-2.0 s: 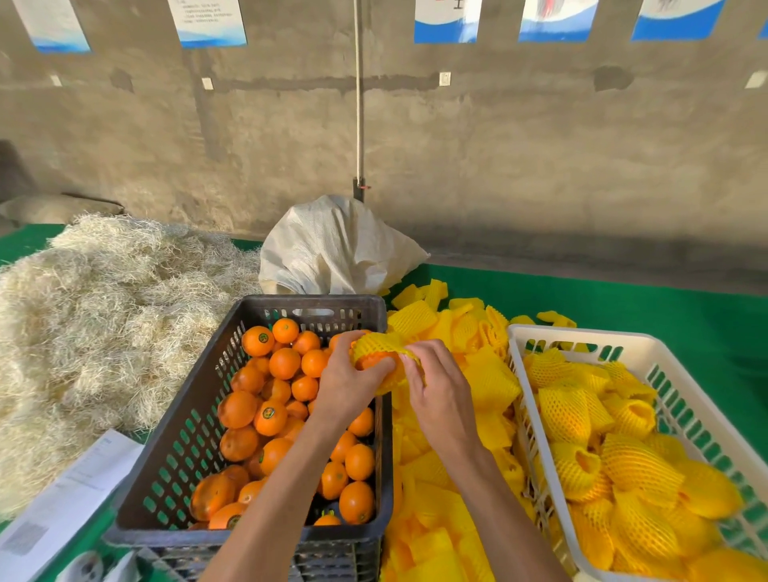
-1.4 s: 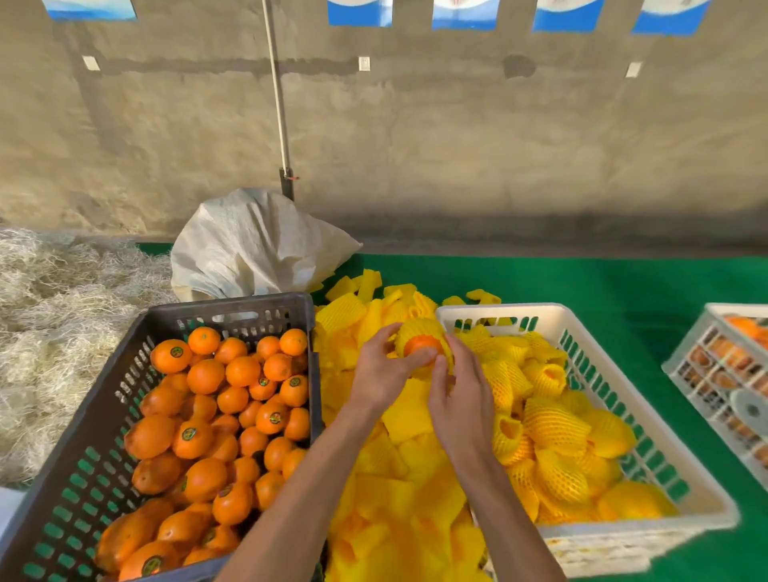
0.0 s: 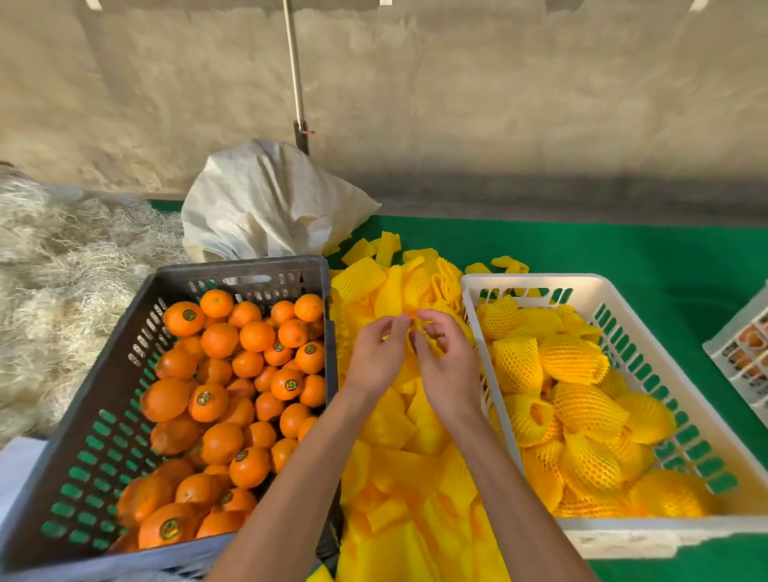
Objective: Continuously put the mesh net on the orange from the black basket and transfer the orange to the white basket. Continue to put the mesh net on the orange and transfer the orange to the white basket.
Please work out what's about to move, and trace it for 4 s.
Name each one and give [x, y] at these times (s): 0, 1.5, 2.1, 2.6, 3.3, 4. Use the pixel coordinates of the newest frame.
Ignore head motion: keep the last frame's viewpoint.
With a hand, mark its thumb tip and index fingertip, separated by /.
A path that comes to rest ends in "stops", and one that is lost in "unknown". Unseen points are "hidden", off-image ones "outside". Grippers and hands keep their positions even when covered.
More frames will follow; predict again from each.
orange: hidden [288, 337] [296, 333] [294, 341] [339, 301] hidden
yellow foam net: [410, 331] [323, 320] [328, 329] [305, 321] [349, 295] hidden
left hand: [403, 313]/[416, 324] [294, 338]/[274, 354] [277, 317]/[301, 326] [309, 345]/[286, 328] [346, 320]/[341, 283] [537, 347]/[540, 329]
right hand: [417, 328]/[417, 310] [318, 312]/[321, 328] [317, 336]/[314, 326] [315, 328]/[319, 313] [368, 319]/[366, 302] [560, 364]/[562, 350]

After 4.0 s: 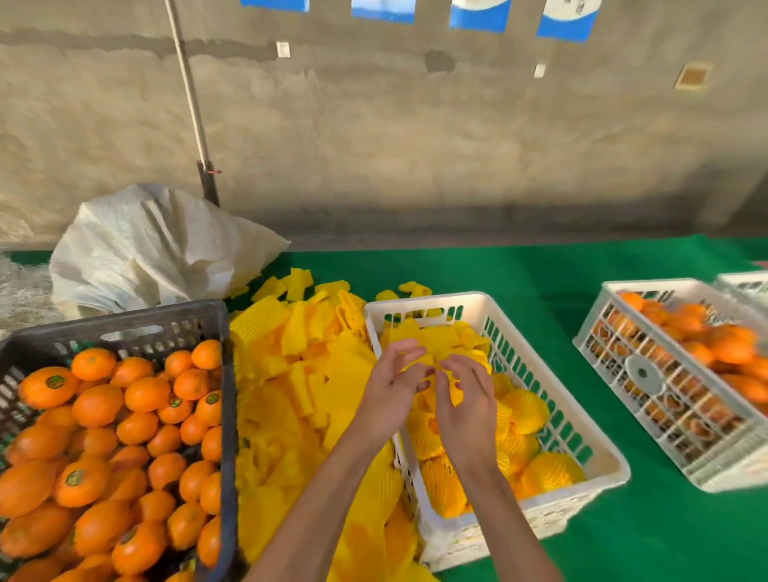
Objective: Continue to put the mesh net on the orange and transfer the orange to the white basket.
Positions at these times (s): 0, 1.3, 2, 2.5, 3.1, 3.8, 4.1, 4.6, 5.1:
orange: [82, 479] [82, 479] [87, 481] [91, 483] [92, 488] [132, 394] [195, 398] [210, 414] [278, 375]
yellow foam net: hidden hidden [184, 409] [198, 415] [193, 422] [223, 388] [218, 430] [227, 383] [285, 363]
left hand: [419, 363]/[421, 346] [312, 404]/[311, 400] [83, 430]/[108, 407] [58, 475]/[66, 459] [83, 502]/[77, 455] [84, 391]/[122, 392] [123, 396]/[174, 383] [205, 409]/[165, 434] [264, 379]/[264, 372]
right hand: [441, 375]/[442, 363] [356, 459]/[358, 454] [164, 412]/[167, 393] [158, 397]/[168, 383] [158, 406]/[164, 394] [195, 382]/[201, 363] [165, 405]/[181, 399] [204, 384]/[219, 387] [280, 382]/[281, 355]

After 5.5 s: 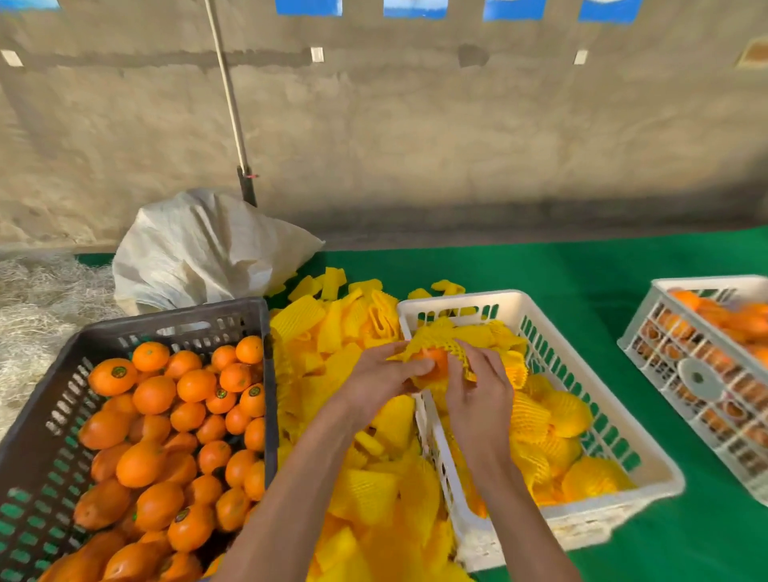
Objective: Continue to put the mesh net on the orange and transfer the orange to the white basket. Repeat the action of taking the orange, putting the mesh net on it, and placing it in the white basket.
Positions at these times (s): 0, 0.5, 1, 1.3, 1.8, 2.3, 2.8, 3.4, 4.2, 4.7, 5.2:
orange: [434, 360] [521, 439] stops
yellow foam net: [440, 346] [523, 436] stops
orange: [192, 528] [192, 528] [192, 528] [192, 528] [192, 528] [192, 528] [195, 528] [143, 438] [227, 423] [313, 386] [452, 370]
yellow foam net: hidden hidden hidden [366, 412] [244, 399] [217, 422] [214, 428] [235, 415] [249, 396] [324, 370] [454, 361]
left hand: [436, 361]/[430, 352] [439, 355]/[432, 347] [362, 423]/[357, 420] [344, 399]/[341, 393] [218, 404]/[226, 400] [172, 452]/[184, 452] [192, 536]/[197, 509] [134, 417]/[157, 428] [254, 406]/[200, 427] [316, 380]/[309, 381] [457, 376]/[440, 377]
right hand: [453, 357]/[457, 340] [457, 365]/[455, 357] [358, 494]/[365, 471] [349, 410]/[358, 410] [241, 403]/[245, 393] [211, 416]/[216, 414] [201, 417]/[213, 408] [221, 409]/[231, 399] [248, 389]/[250, 383] [330, 388]/[338, 368] [475, 383]/[476, 367]

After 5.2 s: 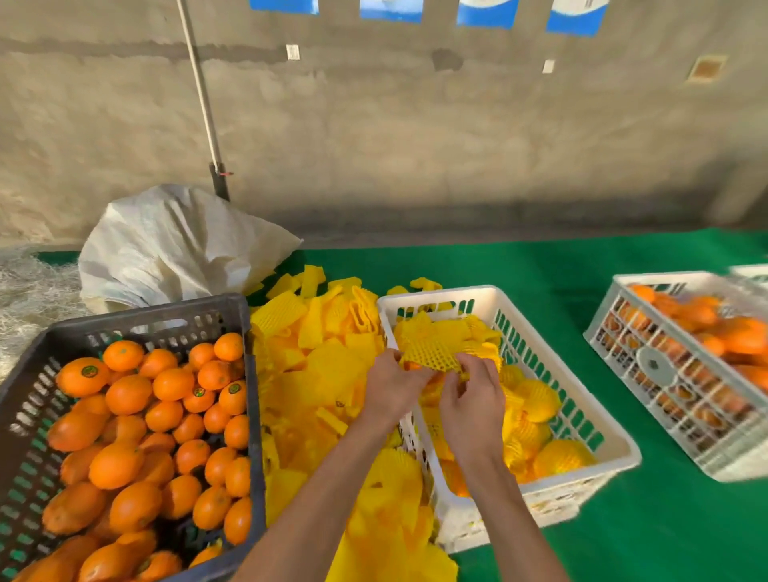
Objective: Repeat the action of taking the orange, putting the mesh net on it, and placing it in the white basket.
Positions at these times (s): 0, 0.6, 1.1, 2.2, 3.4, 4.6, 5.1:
orange: [432, 360] [457, 387] stops
yellow foam net: [433, 352] [444, 386] stops
orange: outside outside outside outside [130, 436] [183, 409] [296, 380]
yellow foam net: hidden hidden hidden [124, 442] [189, 431] [198, 395] [298, 373]
left hand: [437, 364]/[421, 366] [332, 362]/[330, 368] [277, 377]/[282, 385] [117, 428]/[109, 431] [149, 427]/[152, 409] [215, 398]/[192, 393] [303, 380]/[297, 358]
right hand: [454, 370]/[454, 355] [354, 398]/[352, 393] [342, 439]/[340, 435] [157, 426]/[140, 410] [198, 413]/[198, 396] [215, 400]/[209, 392] [314, 392]/[307, 359]

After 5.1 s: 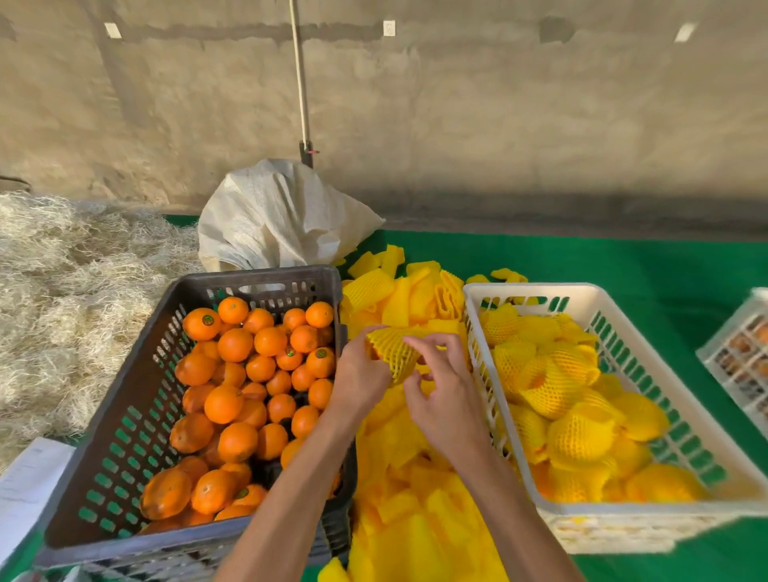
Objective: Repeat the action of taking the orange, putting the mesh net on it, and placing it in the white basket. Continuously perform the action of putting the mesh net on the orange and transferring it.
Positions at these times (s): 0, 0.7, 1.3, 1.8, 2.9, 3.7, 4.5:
orange: [394, 354] [654, 405] hidden hidden hidden hidden hidden
yellow foam net: [396, 348] [651, 397] hidden hidden hidden hidden hidden
orange: [167, 493] [167, 493] [167, 493] [167, 493] [205, 485] [232, 387] [247, 387]
yellow foam net: hidden hidden hidden [381, 379] [289, 402] [295, 391] [283, 401]
left hand: [397, 356]/[392, 333] [511, 336]/[510, 327] [423, 374]/[426, 375] [371, 369]/[378, 367] [221, 495]/[204, 487] [251, 392]/[262, 376] [239, 368]/[263, 379]
right hand: [411, 368]/[407, 335] [557, 373]/[556, 358] [458, 450]/[455, 427] [395, 372]/[393, 357] [298, 377]/[300, 375] [301, 382]/[300, 365] [290, 373]/[290, 365]

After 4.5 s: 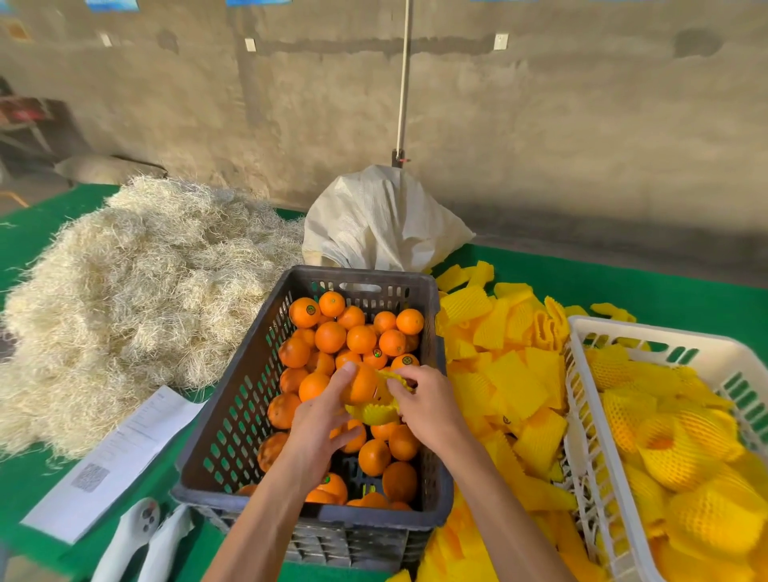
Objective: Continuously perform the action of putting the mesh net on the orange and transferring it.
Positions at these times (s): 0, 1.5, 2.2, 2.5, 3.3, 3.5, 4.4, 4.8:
orange: [359, 383] [372, 396] [552, 409] [716, 487] [707, 560] [707, 560] hidden hidden
yellow foam net: [379, 402] [378, 384] [560, 410] [713, 482] [706, 557] [706, 557] hidden hidden
yellow foam net: hidden hidden hidden hidden hidden [522, 460] [375, 391] [377, 396]
left hand: [353, 363]/[364, 376] [392, 399]/[364, 418] [564, 436]/[560, 393] [679, 472]/[662, 458] [494, 467]/[494, 447] [518, 450]/[514, 426] [340, 382]/[338, 406] [321, 472]/[300, 453]
right hand: [390, 376]/[388, 368] [387, 379]/[382, 383] [594, 409]/[587, 388] [732, 462]/[735, 458] [545, 471]/[547, 473] [539, 455]/[534, 458] [399, 397]/[385, 400] [379, 397]/[371, 385]

